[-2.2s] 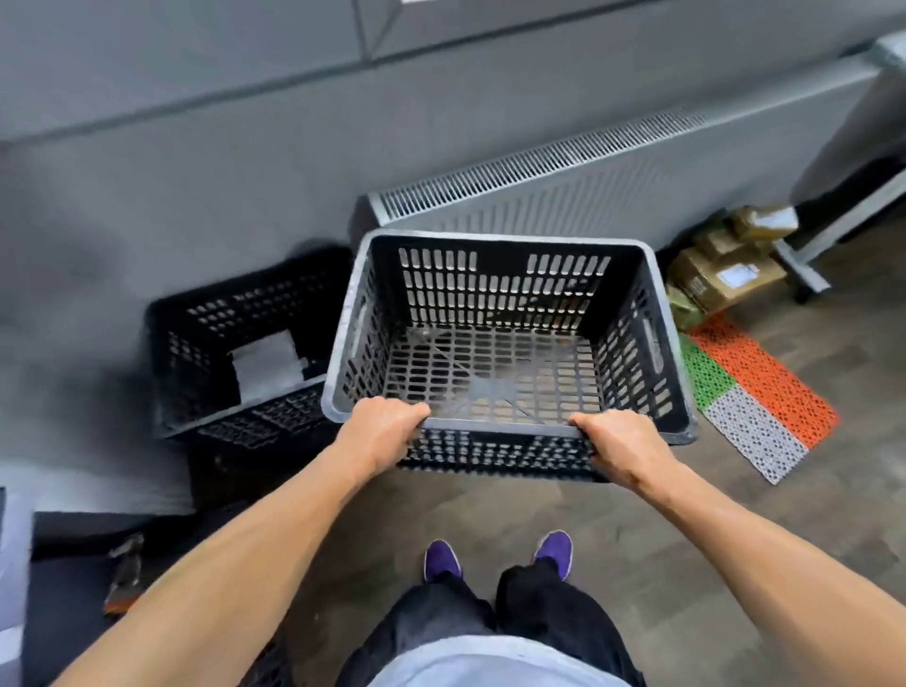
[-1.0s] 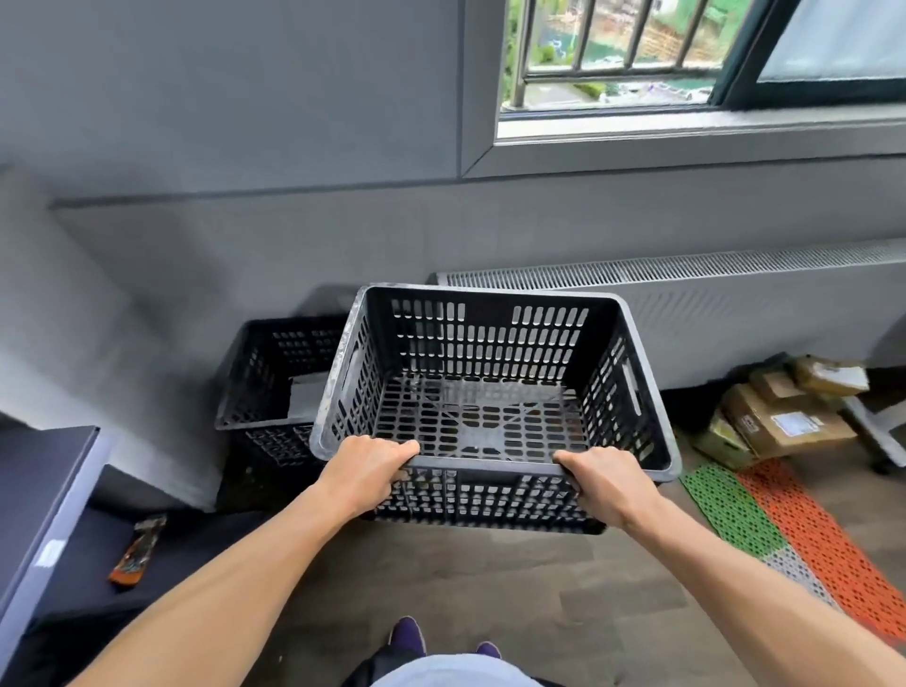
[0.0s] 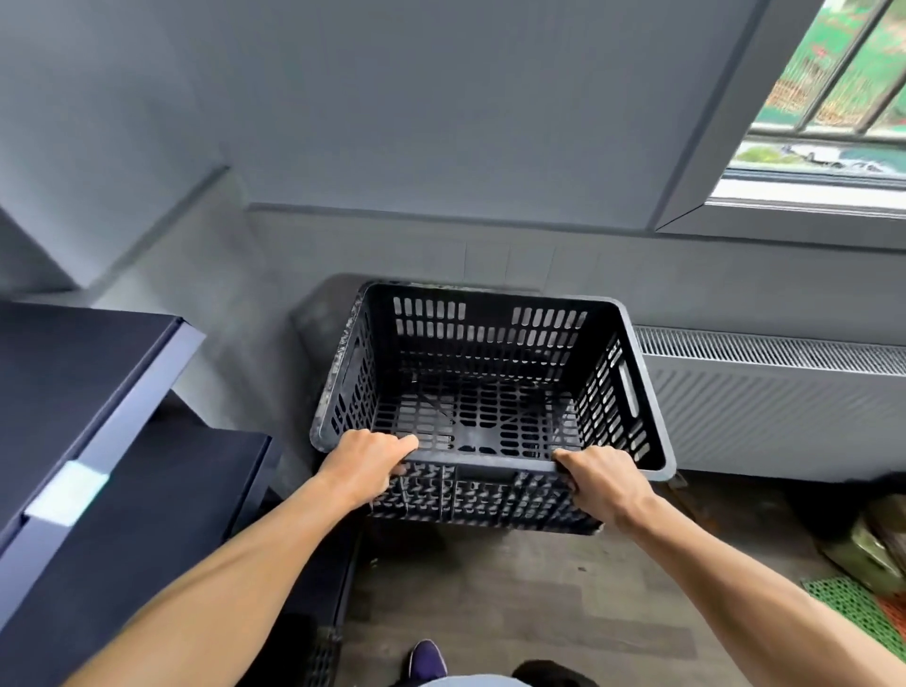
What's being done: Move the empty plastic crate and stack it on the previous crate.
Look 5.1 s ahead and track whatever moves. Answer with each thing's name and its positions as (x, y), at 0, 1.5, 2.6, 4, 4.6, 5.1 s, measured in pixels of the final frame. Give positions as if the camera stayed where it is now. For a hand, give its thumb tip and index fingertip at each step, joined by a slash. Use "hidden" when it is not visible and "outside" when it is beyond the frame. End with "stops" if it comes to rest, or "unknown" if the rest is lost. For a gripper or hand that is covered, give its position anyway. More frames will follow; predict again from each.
black slotted crate with rounded rim: (488, 405) (461, 342) stops
left hand: (392, 454)/(405, 445) (372, 403)/(387, 397) (434, 392)/(423, 388) (431, 395)/(414, 395) (386, 391)/(395, 388) (385, 388)/(394, 383)
right hand: (579, 480)/(562, 461) (527, 411)/(515, 397) (542, 409)/(540, 399) (544, 412)/(535, 399) (515, 403)/(516, 405) (521, 404)/(517, 401)

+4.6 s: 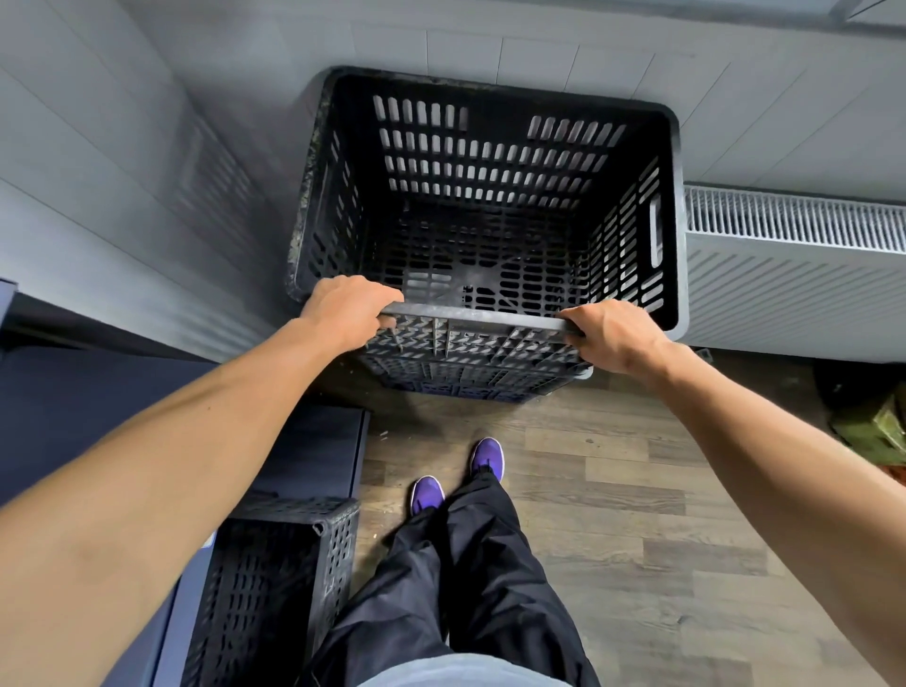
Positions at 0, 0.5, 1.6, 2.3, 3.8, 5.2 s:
left hand: (382, 309)/(395, 302) (381, 305)/(394, 297) (375, 303)/(377, 305) (371, 313)/(380, 309) (394, 321)/(394, 302) (386, 317)/(401, 292)
right hand: (569, 329)/(569, 331) (577, 332)/(570, 324) (572, 332)/(564, 322) (573, 334)/(567, 326) (520, 336)/(540, 332) (524, 330)/(542, 321)

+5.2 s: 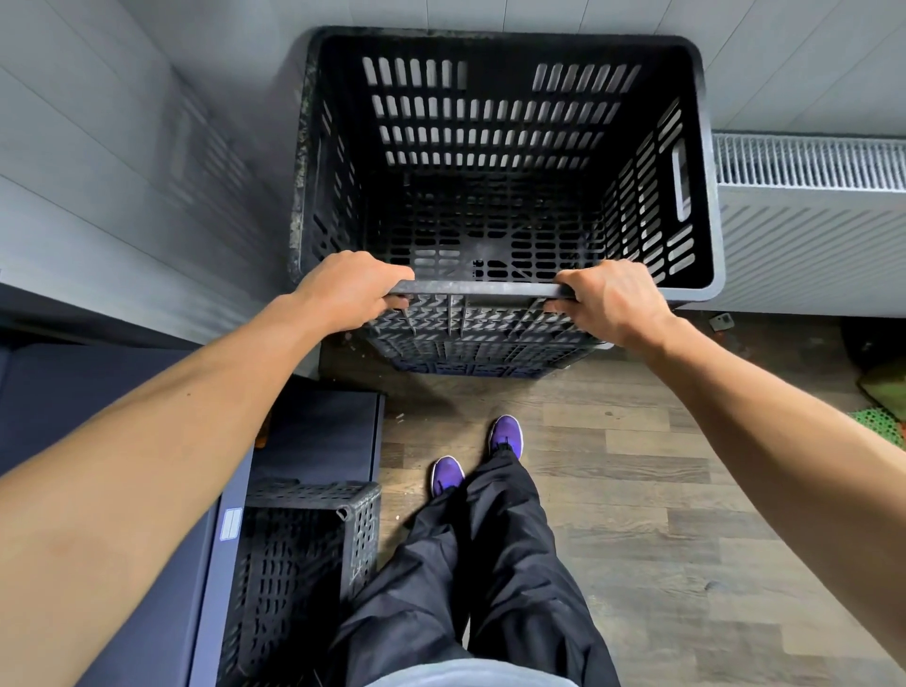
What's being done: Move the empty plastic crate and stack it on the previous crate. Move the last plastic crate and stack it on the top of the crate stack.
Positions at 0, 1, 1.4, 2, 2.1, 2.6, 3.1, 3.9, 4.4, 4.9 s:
black slotted crate with rounded rim: (501, 187) (502, 183) (497, 181) (496, 184) (497, 181) (502, 187) (524, 224) (476, 149) stops
left hand: (398, 294)/(413, 267) (397, 285)/(407, 264) (398, 289)/(408, 267) (401, 288)/(406, 268) (403, 288)/(408, 267) (390, 286)/(408, 254) (432, 360)/(421, 297) (391, 663)/(356, 615) outside/(343, 685) (357, 681)/(326, 660)
right hand: (547, 299)/(565, 289) (545, 301)/(570, 291) (544, 302)/(568, 293) (545, 301)/(570, 291) (545, 300)/(571, 292) (543, 297)/(561, 279) (578, 338)/(580, 291) (468, 578)/(440, 543) (412, 653)/(387, 622) (378, 621)/(341, 603)

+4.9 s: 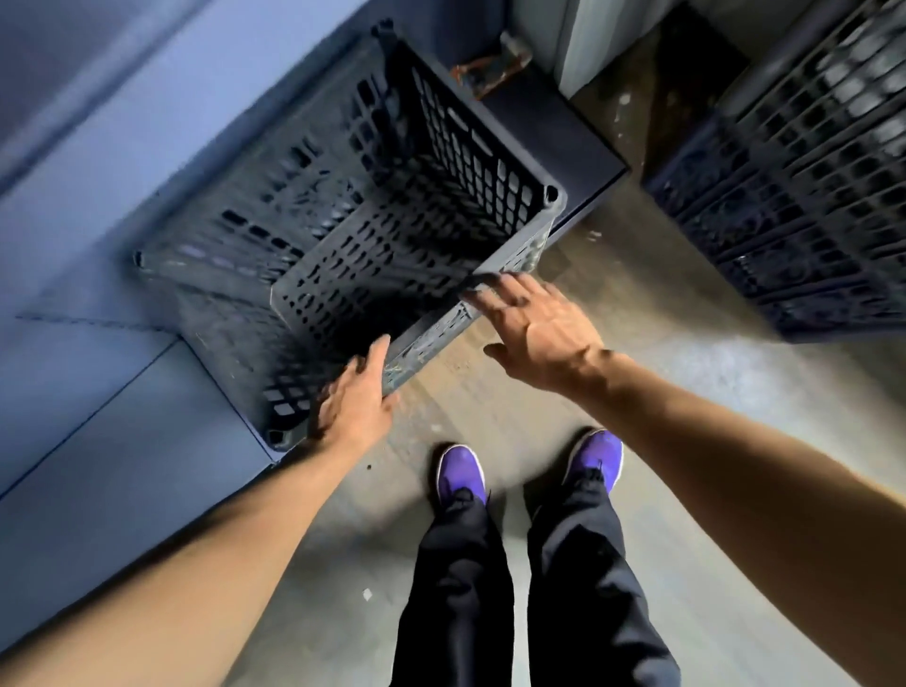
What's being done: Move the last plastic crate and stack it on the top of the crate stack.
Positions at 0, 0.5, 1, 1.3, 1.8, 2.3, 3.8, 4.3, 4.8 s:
black crate with corner posts and emblem: (354, 241) (355, 250) (397, 279) (462, 312) (673, 421) outside hidden hidden hidden
left hand: (396, 390)/(383, 336) (376, 371)/(359, 366) (358, 421)/(352, 386) (393, 436)/(386, 411) (536, 555)/(525, 528) unknown
right hand: (486, 351)/(465, 287) (464, 273)/(476, 264) (475, 344)/(494, 328) (534, 404)/(556, 384) (812, 682)/(840, 669) unknown

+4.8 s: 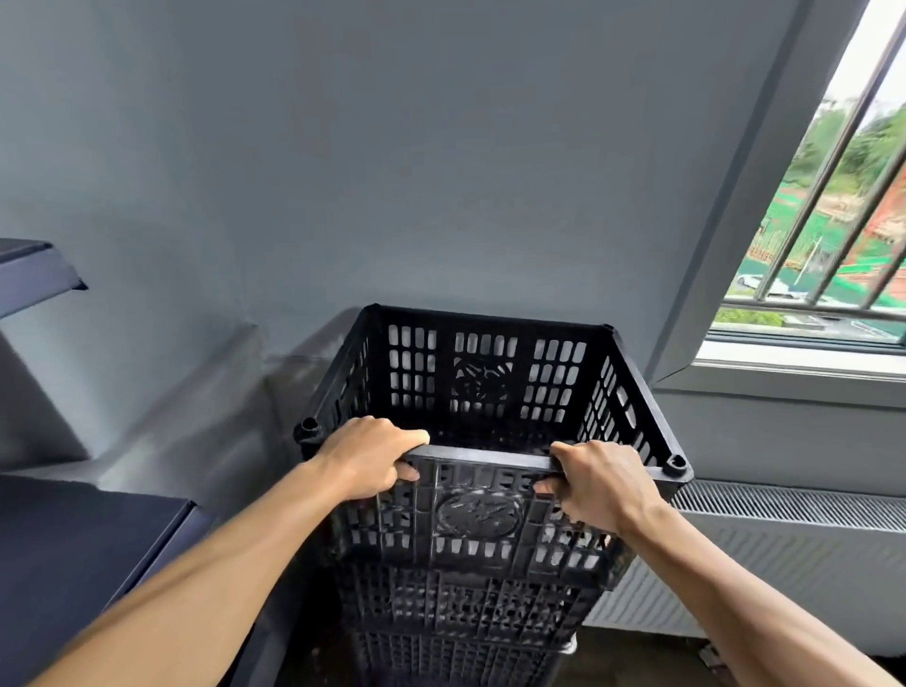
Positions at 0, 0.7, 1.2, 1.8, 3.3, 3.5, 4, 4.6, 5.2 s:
left hand: (417, 462)/(420, 445) (423, 468)/(413, 443) (424, 464)/(413, 447) (421, 453)/(405, 440) (422, 462)/(399, 450) (427, 457)/(403, 445) (424, 465)/(403, 451) (420, 456)/(405, 447) (421, 458)/(411, 443)

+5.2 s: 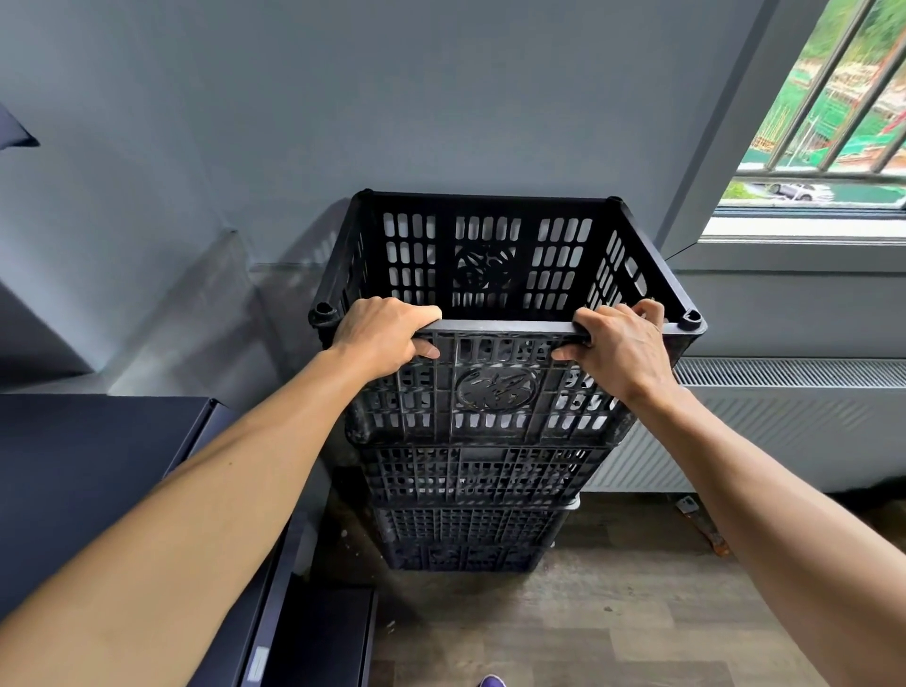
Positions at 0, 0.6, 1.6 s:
left hand: (438, 341)/(426, 328) (442, 344)/(423, 331) (466, 347)/(458, 316)
right hand: (552, 352)/(585, 344) (553, 354)/(588, 342) (570, 354)/(566, 318)

